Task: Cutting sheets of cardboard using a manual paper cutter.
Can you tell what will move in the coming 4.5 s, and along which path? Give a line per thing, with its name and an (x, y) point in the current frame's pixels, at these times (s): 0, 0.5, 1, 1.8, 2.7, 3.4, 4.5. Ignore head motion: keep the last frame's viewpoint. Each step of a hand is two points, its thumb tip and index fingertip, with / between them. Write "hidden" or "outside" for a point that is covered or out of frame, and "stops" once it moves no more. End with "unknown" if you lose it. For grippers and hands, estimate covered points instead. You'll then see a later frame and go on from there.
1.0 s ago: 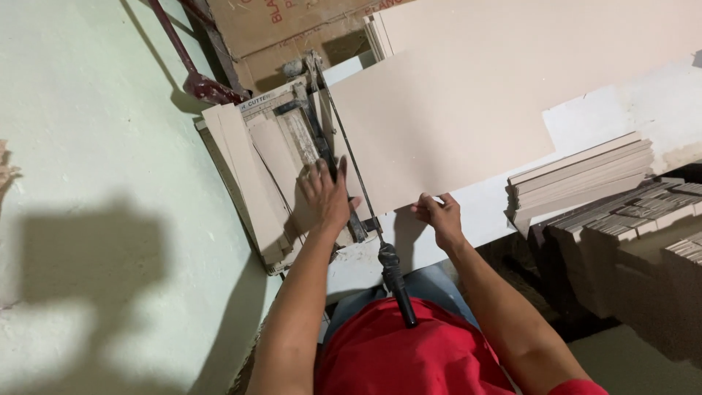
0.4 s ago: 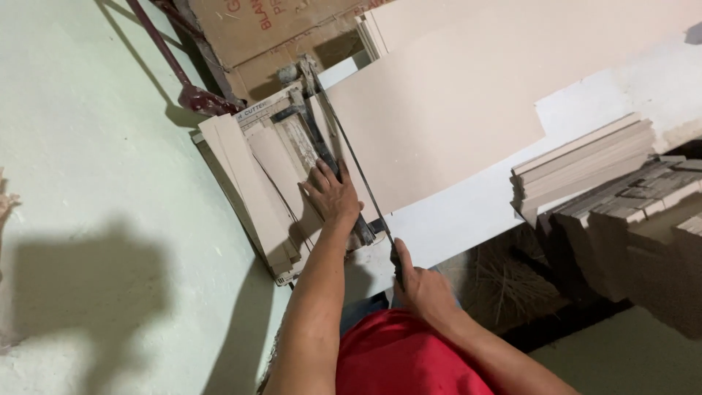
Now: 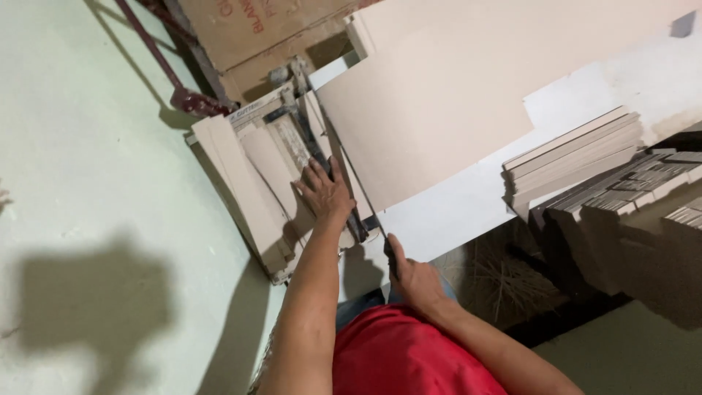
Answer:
beige cardboard sheet: (422, 116) (422, 116) (428, 125) (411, 120) (414, 118) (414, 115) (409, 125)
narrow cardboard strip: hidden (334, 155) (282, 187) (267, 179) stops
narrow cardboard strip: hidden hidden hidden hidden (301, 172) (276, 175) (276, 175)
left hand: (352, 200)/(330, 158) (369, 204)/(363, 187) (312, 225)/(314, 215) (356, 206)/(331, 162) (349, 231)/(351, 235) (359, 208)/(332, 167) (357, 206)/(343, 168)
right hand: (393, 271)/(391, 234) (388, 283)/(401, 233) (447, 182)/(451, 191) (381, 264)/(393, 225) (436, 174)/(441, 185) (408, 195)/(410, 207) (382, 277)/(398, 233)

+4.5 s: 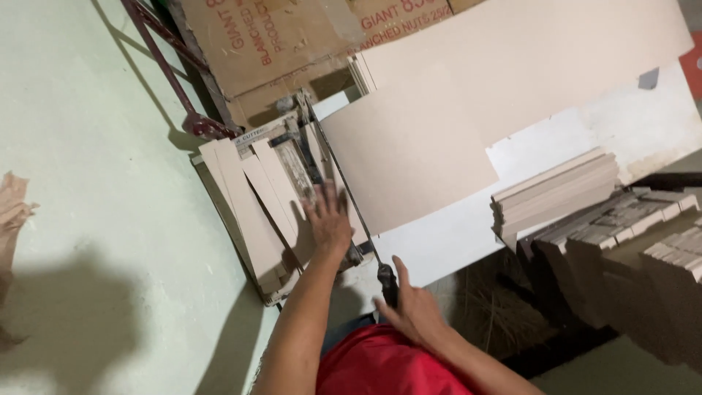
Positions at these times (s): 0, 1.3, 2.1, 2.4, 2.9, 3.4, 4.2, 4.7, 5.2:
beige cardboard sheet: (408, 147) (408, 147) (408, 147) (408, 147) (408, 147) (402, 178) (395, 157) stops
paper cutter blade arm with black handle: (391, 291) (394, 295) (389, 282) (386, 273) (390, 291) (390, 291) (385, 278) (389, 277) (390, 287)
narrow cardboard strip: hidden hidden hidden (337, 180) (322, 207) (290, 204) (284, 193) (284, 193) hidden
narrow cardboard strip: hidden hidden hidden hidden hidden hidden hidden (338, 180) (300, 214)
left hand: (354, 228)/(342, 191) (352, 226)/(331, 191) (353, 228)/(331, 185) (351, 228)/(329, 186) (351, 248)/(351, 252) (336, 229)/(326, 208) (353, 229)/(332, 183) (352, 226)/(333, 184) (336, 252)/(334, 255)
right hand: (377, 298)/(393, 255) (391, 260)/(394, 245) (387, 290)/(389, 255) (389, 284)/(388, 252) (422, 217)/(434, 218) (420, 231)/(421, 239) (388, 296)/(390, 256) (388, 289)/(392, 251) (424, 211)/(434, 216)

